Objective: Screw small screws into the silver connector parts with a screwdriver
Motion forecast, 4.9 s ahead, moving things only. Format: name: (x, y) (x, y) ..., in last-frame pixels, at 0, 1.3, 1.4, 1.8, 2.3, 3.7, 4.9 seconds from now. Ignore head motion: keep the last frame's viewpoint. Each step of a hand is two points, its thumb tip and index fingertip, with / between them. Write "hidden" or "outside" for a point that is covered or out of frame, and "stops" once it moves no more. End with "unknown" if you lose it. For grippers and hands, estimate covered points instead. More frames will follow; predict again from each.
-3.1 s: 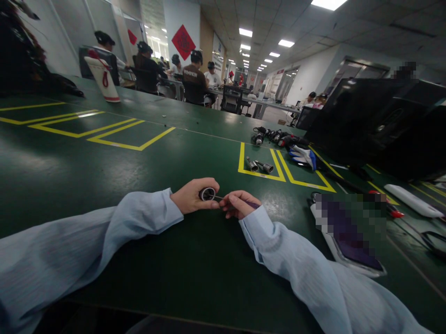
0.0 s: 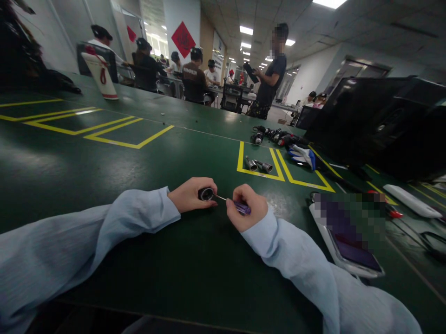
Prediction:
purple-handled screwdriver: (236, 205) (233, 200) (234, 199) (229, 202) (229, 201) (226, 200) (225, 203)
left hand: (217, 204)/(214, 198) (217, 202)/(213, 201) (217, 202)/(213, 200) (215, 203)/(210, 200) (214, 198)/(210, 196) (213, 193)/(207, 194) (212, 193)/(207, 195)
right hand: (228, 203)/(234, 205) (233, 187)/(231, 203) (232, 189)/(232, 209) (230, 193)/(228, 211) (231, 195)/(226, 211) (229, 197)/(223, 211) (223, 203)/(219, 216)

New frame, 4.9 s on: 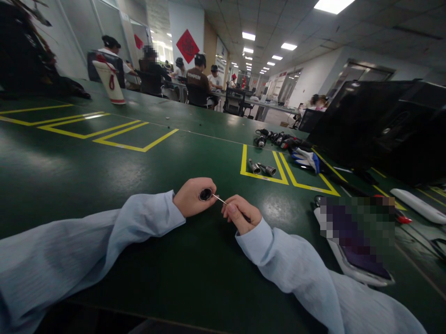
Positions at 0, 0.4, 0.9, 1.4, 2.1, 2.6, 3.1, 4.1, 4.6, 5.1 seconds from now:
purple-handled screwdriver: (231, 206) (230, 204) (231, 204) (230, 201) (231, 201) (244, 192) (266, 161) (269, 162) (236, 188) (239, 198)
silver connector: (206, 195) (204, 193) (207, 196) (204, 193) (204, 196) (203, 180) (224, 173) (255, 162) (257, 167) (257, 167)
silver connector: hidden hidden hidden hidden hidden hidden (255, 164) (263, 156) (232, 189) (205, 198)
left hand: (217, 196)/(212, 198) (218, 197)/(210, 199) (217, 199)/(212, 200) (217, 197)/(211, 199) (217, 202)/(211, 203) (216, 178)/(212, 185) (239, 165)/(235, 166) (253, 168)/(258, 158) (226, 196)/(238, 180) (218, 208)/(214, 199)
right hand: (228, 206)/(224, 219) (231, 204)/(225, 218) (230, 203)/(225, 216) (232, 200)/(226, 215) (236, 193)/(231, 208) (257, 182)/(255, 197) (257, 162)/(256, 167) (260, 161)/(265, 162) (224, 189)/(232, 189) (245, 190)/(239, 202)

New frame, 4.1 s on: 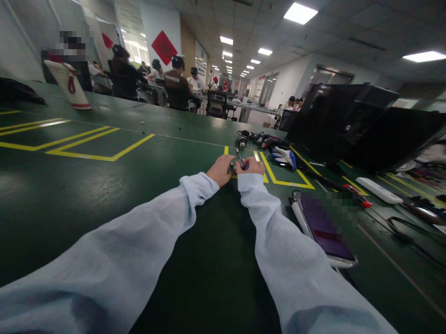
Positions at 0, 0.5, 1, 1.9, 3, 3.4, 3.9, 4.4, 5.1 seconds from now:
purple-handled screwdriver: (246, 164) (213, 193) (211, 205) (208, 216) (208, 217) (207, 217) (209, 222) (206, 209) (207, 211)
silver connector: (240, 159) (208, 195) (180, 208) (179, 215) (179, 213) (177, 212) (180, 213) (181, 202) (186, 197)
left hand: (232, 171)/(235, 160) (203, 203)/(214, 185) (193, 216)/(190, 207) (193, 218)/(186, 219) (192, 215)/(186, 216) (193, 218)/(185, 218) (194, 218)/(187, 217) (196, 208)/(188, 208) (197, 201)/(190, 202)
right hand: (237, 163)/(242, 165) (200, 195)/(208, 195) (217, 196)/(213, 208) (205, 204)/(206, 216) (205, 206)/(207, 219) (203, 209)/(204, 218) (202, 215)/(203, 222) (205, 204)/(204, 208) (201, 209)/(200, 214)

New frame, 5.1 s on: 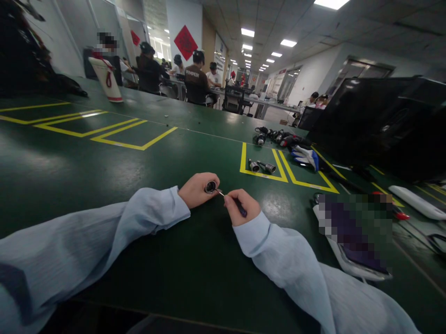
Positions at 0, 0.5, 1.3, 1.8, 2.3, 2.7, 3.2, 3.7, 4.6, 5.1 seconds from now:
purple-handled screwdriver: (233, 201) (233, 203) (240, 204) (243, 198) (239, 199) (238, 196) (240, 199) (252, 187) (273, 165) (282, 157)
silver connector: (210, 186) (210, 185) (213, 193) (212, 193) (212, 194) (210, 189) (211, 184) (213, 179) (247, 166) (245, 165)
silver connector: (269, 169) (269, 169) (269, 169) (269, 169) (269, 169) (269, 169) (269, 169) (269, 169) (270, 160) (270, 156)
left hand: (221, 191)/(214, 192) (223, 192)/(214, 192) (222, 202)/(220, 197) (217, 200)/(218, 199) (221, 198)/(217, 198) (221, 196)/(216, 195) (225, 192)/(216, 187) (226, 187)/(216, 178) (250, 174)/(251, 166) (249, 171)/(247, 154)
right hand: (228, 199)/(225, 204) (224, 202)/(223, 205) (228, 199)/(226, 205) (232, 191)/(231, 197) (232, 191)/(232, 201) (234, 190)/(232, 197) (234, 192)/(229, 199) (246, 177)/(241, 184) unknown

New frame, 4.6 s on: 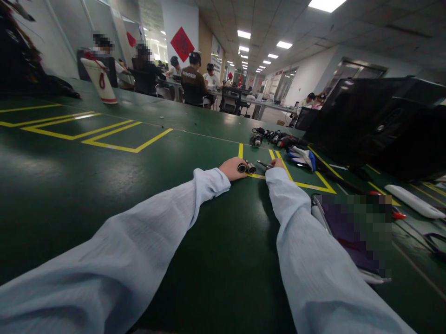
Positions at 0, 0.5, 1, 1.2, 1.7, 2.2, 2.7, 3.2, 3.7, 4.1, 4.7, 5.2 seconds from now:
purple-handled screwdriver: (269, 167) (278, 158) (230, 186) (224, 195) (232, 195) (229, 208) (228, 201) stops
silver connector: (266, 161) (266, 158) (221, 187) (209, 198) (198, 195) stops
left hand: (246, 176)/(247, 168) (245, 173)/(243, 156) (213, 194)/(225, 181) (203, 202)/(215, 195) (210, 205)/(204, 199) (210, 205)/(203, 203) stops

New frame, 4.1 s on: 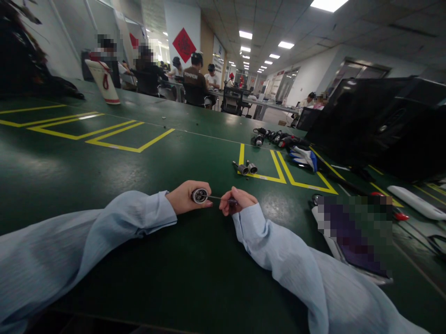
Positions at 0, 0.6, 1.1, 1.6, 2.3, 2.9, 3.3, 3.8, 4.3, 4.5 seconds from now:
purple-handled screwdriver: (227, 199) (225, 200) (226, 201) (229, 201) (229, 202) (229, 203) (234, 207) (230, 201) (227, 200) (226, 200)
silver connector: (200, 195) (199, 195) (200, 197) (202, 199) (203, 201) (203, 204) (203, 204) (204, 202) (202, 198) (201, 192)
left hand: (213, 205)/(206, 200) (213, 205)/(207, 200) (212, 205)/(206, 203) (213, 208)/(208, 203) (212, 209)/(209, 206) (211, 212)/(210, 209) (212, 213)/(211, 208) (213, 214)/(211, 207) (213, 208)/(208, 203) (213, 203)/(208, 198)
right hand: (230, 187)/(222, 200) (229, 189)/(221, 199) (228, 189)/(224, 203) (232, 187)/(228, 201) (231, 187)/(227, 202) (229, 187)/(226, 203) (227, 193)/(223, 211) (230, 185)/(227, 201) stops

